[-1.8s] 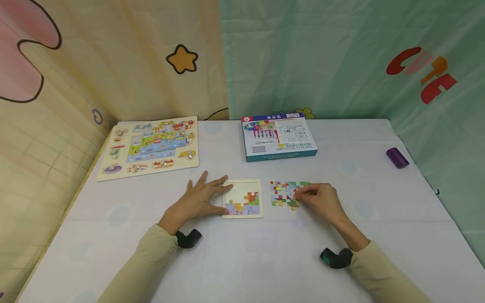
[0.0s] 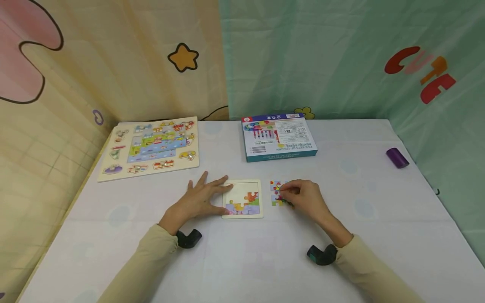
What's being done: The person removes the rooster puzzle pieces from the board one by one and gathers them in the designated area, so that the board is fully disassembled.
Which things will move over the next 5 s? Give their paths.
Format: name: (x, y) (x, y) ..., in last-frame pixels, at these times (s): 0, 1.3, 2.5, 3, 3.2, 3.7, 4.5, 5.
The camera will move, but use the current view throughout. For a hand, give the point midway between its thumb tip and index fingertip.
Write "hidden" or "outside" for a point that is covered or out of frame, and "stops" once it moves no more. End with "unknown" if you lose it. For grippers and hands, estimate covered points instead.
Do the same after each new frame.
orange and green puzzle piece: (252, 198) (251, 197) (261, 197) (285, 198) (294, 197) (306, 201) stops
right hand: (280, 194) (256, 196) (266, 195) (289, 194) (299, 194) (312, 198) (311, 198) (302, 195)

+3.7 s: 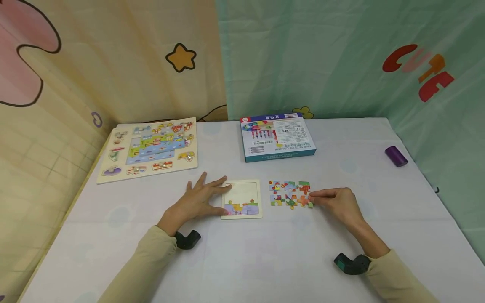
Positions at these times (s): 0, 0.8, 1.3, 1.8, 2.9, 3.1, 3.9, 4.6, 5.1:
pink-purple corner puzzle piece: (230, 209) (230, 209) (230, 209) (230, 209) (229, 210) (230, 208) (250, 211) (275, 215) (276, 216)
right hand: (311, 198) (309, 198) (301, 195) (259, 201) (232, 210) (231, 209) (253, 210) (278, 214) (280, 215)

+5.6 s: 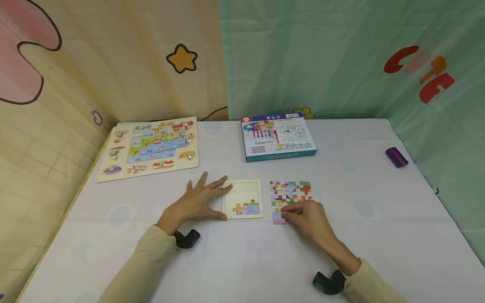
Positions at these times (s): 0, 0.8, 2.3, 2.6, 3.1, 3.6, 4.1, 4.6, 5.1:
yellow and purple puzzle piece: (242, 209) (242, 209) (241, 209) (241, 208) (240, 209) (240, 209) (258, 208) (285, 214) (293, 218)
right hand: (281, 216) (280, 214) (243, 207) (243, 207) (242, 210) (242, 208) (263, 208) (290, 213) (299, 216)

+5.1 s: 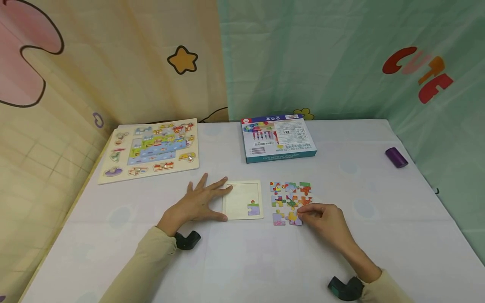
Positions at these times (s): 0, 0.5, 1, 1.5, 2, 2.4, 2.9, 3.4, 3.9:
green and purple corner puzzle piece: (253, 209) (253, 209) (253, 209) (253, 209) (252, 210) (253, 209) (253, 209) (253, 208) (277, 210)
right hand: (299, 216) (298, 217) (298, 216) (270, 209) (253, 204) (252, 205) (253, 205) (254, 204) (278, 206)

